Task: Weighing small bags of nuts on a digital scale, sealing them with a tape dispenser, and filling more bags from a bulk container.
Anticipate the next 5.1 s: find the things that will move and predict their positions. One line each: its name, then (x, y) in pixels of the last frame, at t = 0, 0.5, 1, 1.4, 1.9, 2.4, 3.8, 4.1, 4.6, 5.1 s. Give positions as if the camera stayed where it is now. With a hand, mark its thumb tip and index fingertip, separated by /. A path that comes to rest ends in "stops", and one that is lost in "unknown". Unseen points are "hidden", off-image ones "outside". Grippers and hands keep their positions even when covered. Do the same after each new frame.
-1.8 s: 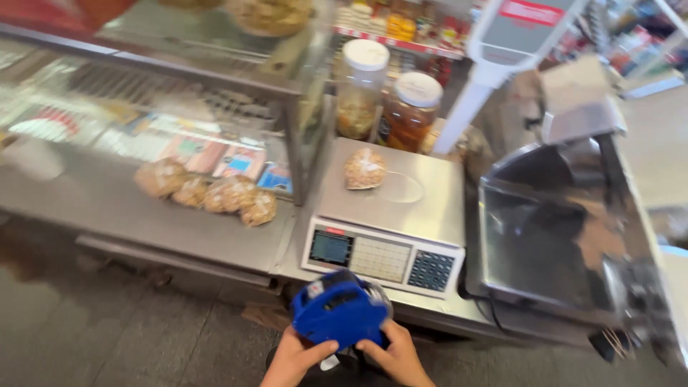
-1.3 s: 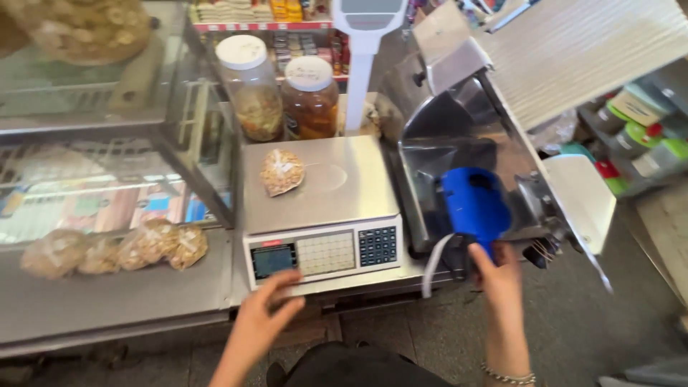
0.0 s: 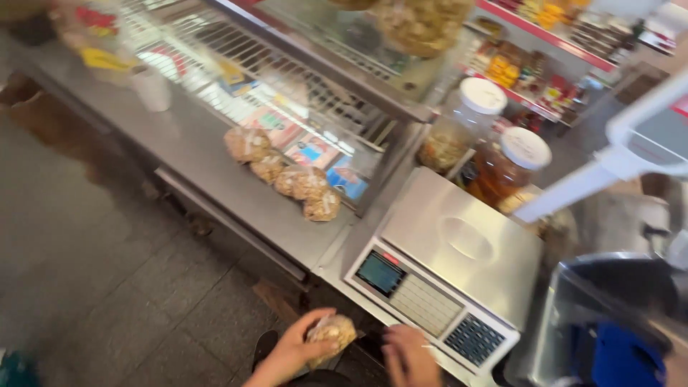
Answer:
small knotted bag of nuts: (331, 334) (192, 288) (151, 160) (158, 69) (133, 40) stops
small knotted bag of nuts: (237, 141) (237, 141) (237, 141) (237, 141) (234, 144) (190, 99) (196, 107) stops
small knotted bag of nuts: (253, 144) (253, 144) (253, 144) (253, 144) (250, 141) (200, 99) stops
small knotted bag of nuts: (269, 166) (269, 166) (269, 166) (269, 166) (269, 166) (254, 147) (235, 132) stops
small knotted bag of nuts: (308, 183) (308, 183) (308, 183) (308, 183) (308, 183) (308, 183) (291, 167) (288, 174) (190, 98) (188, 102)
left hand: (336, 346)/(336, 313) (214, 305)/(206, 270) (160, 187)/(176, 156) (178, 124)/(196, 104) (210, 136)/(219, 108) (163, 116)/(177, 90) (162, 125)/(178, 92) (160, 125)/(176, 92) (131, 105)/(137, 98) (108, 117)/(122, 117)
right hand: (388, 347)/(385, 336) (243, 279)/(246, 271) (203, 234)/(207, 228) (232, 152)/(244, 128) (223, 148)/(234, 139) (223, 133)/(238, 120) (273, 165)/(269, 146) (261, 162)/(270, 156) (151, 63)/(169, 69) (297, 179)/(326, 181)

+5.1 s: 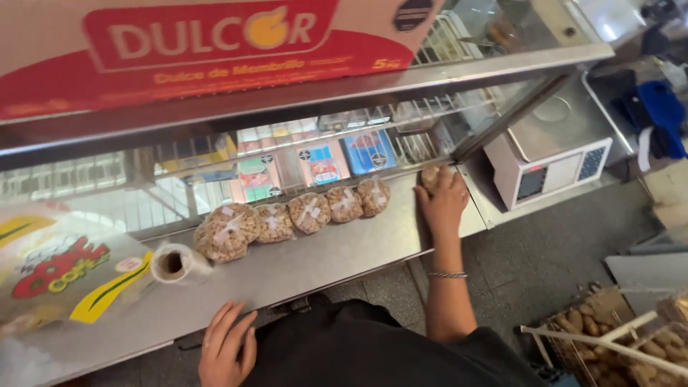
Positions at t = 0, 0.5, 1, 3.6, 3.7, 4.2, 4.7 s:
small knotted bag of nuts: (434, 178) (291, 210) (295, 217) hidden hidden hidden hidden
empty clear and yellow snack bag: (62, 269) (62, 269) (62, 269) (464, 331) (503, 337) (606, 329) outside
left hand: (251, 328)/(256, 313) (284, 320)/(289, 308) (263, 334)/(266, 322) (483, 317)/(490, 325) (517, 327)/(520, 332) (624, 325)/(625, 316) outside
right hand: (416, 187)/(445, 166) (289, 233)/(270, 207) (374, 209)/(374, 187) outside/(540, 372) outside/(575, 371) (663, 342)/(652, 326) outside

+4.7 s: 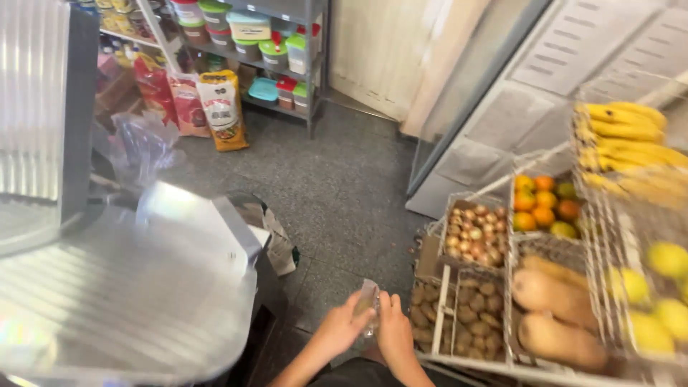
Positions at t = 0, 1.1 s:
empty clear and yellow snack bag: (369, 309) (238, 199)
left hand: (372, 317)/(365, 293) (243, 192)/(235, 191)
right hand: (374, 318)/(377, 305) (309, 152)/(302, 156)

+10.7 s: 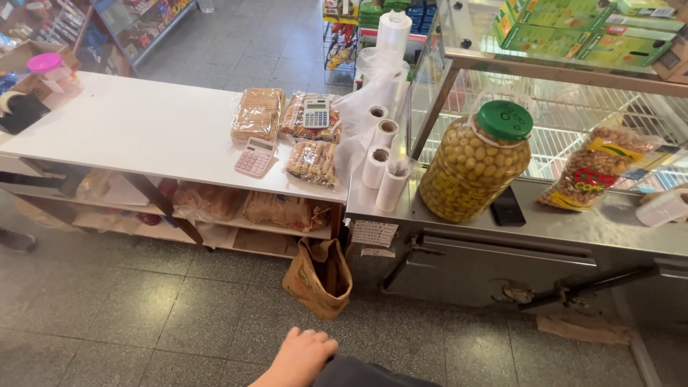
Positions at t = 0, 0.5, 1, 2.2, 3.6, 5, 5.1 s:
roll of clear plastic bags: (662, 209) (662, 209) (662, 209) (662, 209) (662, 209) (663, 258) (663, 260)
left hand: (323, 358)/(326, 356) (320, 372)/(317, 369) (357, 320)/(346, 322) (554, 283)/(560, 278) (671, 244)/(658, 226) outside/(687, 234) outside/(684, 235)

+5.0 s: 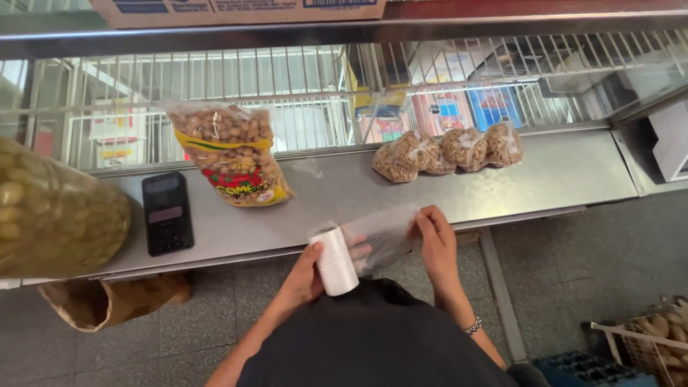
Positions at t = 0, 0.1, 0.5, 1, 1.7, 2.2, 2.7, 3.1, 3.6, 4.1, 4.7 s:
roll of clear plastic bags: (334, 261) (333, 265) (330, 267) (290, 254) (322, 259) (327, 262) (339, 261) (325, 261) (282, 256) (316, 258) (324, 261)
empty clear plastic bag: (385, 235) (388, 235) (385, 240) (376, 210) (357, 192) stops
empty clear plastic bag: hidden hidden hidden hidden hidden (390, 241) (383, 253) (372, 236) (356, 195) (361, 191) (361, 191)
left hand: (330, 235)/(351, 229) (327, 239)/(348, 231) (326, 243)/(338, 237) (281, 231)/(297, 233) (312, 235)/(332, 217) (332, 231)/(339, 228) (341, 235)/(340, 230) (333, 245)/(327, 223) (280, 242)/(280, 223) (308, 236)/(321, 216) (314, 230)/(337, 227)
right hand: (416, 214)/(409, 224) (435, 211)/(426, 221) (435, 205)/(431, 213) (428, 185)/(419, 200) (340, 231)/(329, 236) (443, 209)/(433, 222) (412, 221)/(403, 236) (402, 203)/(391, 217) (402, 189)/(399, 194) (351, 234)/(340, 235) (446, 212)/(429, 224)

